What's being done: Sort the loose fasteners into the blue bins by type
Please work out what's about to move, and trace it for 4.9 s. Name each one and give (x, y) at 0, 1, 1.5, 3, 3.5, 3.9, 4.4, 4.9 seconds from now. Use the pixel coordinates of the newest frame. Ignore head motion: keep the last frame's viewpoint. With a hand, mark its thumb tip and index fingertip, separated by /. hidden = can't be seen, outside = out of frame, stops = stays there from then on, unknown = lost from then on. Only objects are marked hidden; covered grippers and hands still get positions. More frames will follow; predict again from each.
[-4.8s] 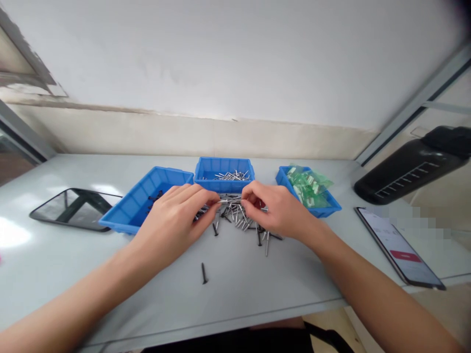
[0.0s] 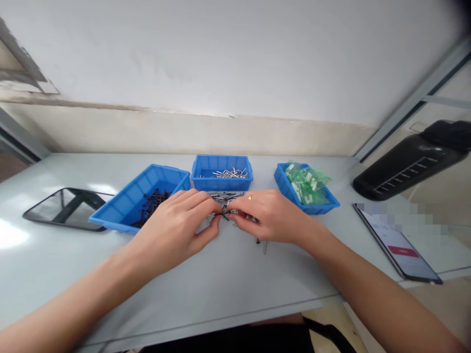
right hand: (233, 219)/(231, 217) (232, 223)/(228, 220) (238, 214)/(233, 211) (237, 217)/(235, 218) (229, 215)/(224, 212) (231, 211)/(226, 205) (229, 213)/(226, 207) (229, 214)/(228, 209)

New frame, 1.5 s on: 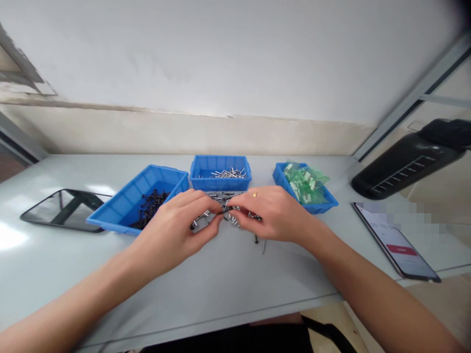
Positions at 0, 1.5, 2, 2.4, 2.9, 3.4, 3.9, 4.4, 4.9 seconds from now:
right hand: (236, 214)/(232, 211) (235, 217)/(233, 218) (227, 215)/(222, 212) (229, 211)/(224, 206) (227, 213)/(224, 208) (227, 214)/(226, 209) (226, 218)/(227, 218) (230, 214)/(226, 209) (229, 218)/(222, 214)

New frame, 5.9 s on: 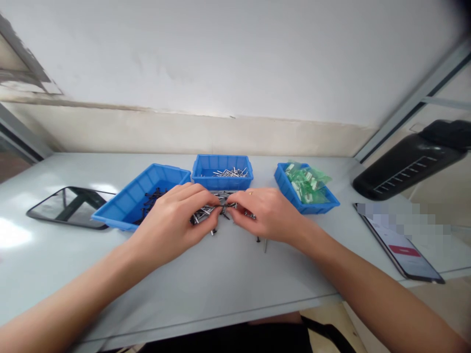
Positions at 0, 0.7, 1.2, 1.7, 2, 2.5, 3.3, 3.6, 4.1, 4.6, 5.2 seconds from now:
left hand: (217, 211)/(217, 209) (219, 212)/(221, 212) (217, 211)/(219, 206) (217, 211)/(219, 212) (220, 218)/(224, 219) (203, 198)/(202, 196) (193, 195)/(189, 191) (174, 181)/(175, 177) (174, 215)/(173, 219) (189, 214)/(185, 215) (148, 188)/(152, 188)
right hand: (232, 211)/(230, 208) (236, 208)/(230, 203) (232, 210)/(230, 207) (235, 210)/(231, 205) (232, 220)/(227, 216) (234, 212)/(233, 205) (237, 207)/(239, 213) (235, 210)/(234, 213) stops

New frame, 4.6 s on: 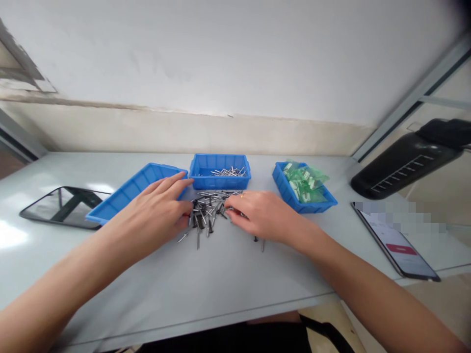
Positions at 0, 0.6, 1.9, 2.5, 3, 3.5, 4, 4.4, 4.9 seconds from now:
silver nail: hidden hidden hidden (223, 210) (222, 210) (223, 203) (225, 197) stops
left hand: (186, 214)/(183, 216) (144, 188)/(149, 188) (215, 222)/(215, 220) (227, 220)/(224, 227) (225, 217)/(223, 227) (223, 213)/(221, 222) (216, 209)/(218, 216) stops
right hand: (231, 213)/(231, 215) (232, 212)/(233, 216) (235, 213)/(235, 217) (227, 213)/(227, 214) (230, 207)/(226, 208) (233, 202)/(223, 203) (234, 196)/(228, 197) (232, 198)/(222, 199) (231, 198)/(224, 200)

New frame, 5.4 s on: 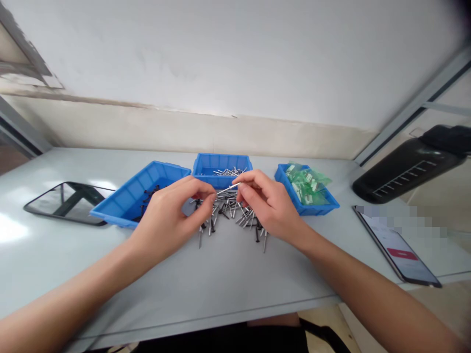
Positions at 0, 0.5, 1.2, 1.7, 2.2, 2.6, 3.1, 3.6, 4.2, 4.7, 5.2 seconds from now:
silver nail: (227, 189) (220, 195) (224, 202) (226, 188) (228, 207) (222, 197) (224, 188) (225, 193) (226, 194) (228, 207) (224, 209)
left hand: (211, 198)/(213, 200) (207, 195)/(209, 197) (219, 214)/(219, 214) (209, 195)/(209, 198) (219, 213)/(223, 210) (211, 196)/(211, 197) (209, 191)/(209, 192) (219, 209)/(220, 209) (213, 203)/(213, 204) (218, 213)/(223, 211) (214, 211)/(221, 212)
right hand: (242, 187)/(234, 188) (230, 204)/(225, 206) (233, 208)/(224, 205) (242, 192)/(236, 190) (229, 211)/(230, 216) (231, 205)/(227, 202) (243, 194)/(236, 191) (241, 200)/(232, 196) (238, 195)/(235, 194) (228, 213)/(229, 217) (225, 212)/(227, 219)

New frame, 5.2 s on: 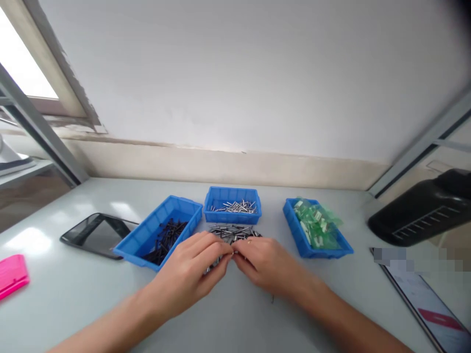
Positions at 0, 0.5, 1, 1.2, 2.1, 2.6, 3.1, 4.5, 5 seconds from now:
left hand: (225, 257)/(232, 258) (237, 260)/(241, 256) (241, 260)/(238, 244) (241, 261)/(239, 244) (242, 266)/(239, 249) (244, 269)/(242, 251) (243, 262)/(241, 245) (240, 263)/(238, 247) (238, 261)/(237, 244)
right hand: (236, 254)/(237, 260) (244, 251)/(239, 250) (249, 257)/(249, 242) (253, 257)/(254, 243) (252, 261)/(253, 246) (251, 262)/(253, 247) (254, 264)/(255, 248) (253, 261)/(255, 245) (252, 261)/(254, 246)

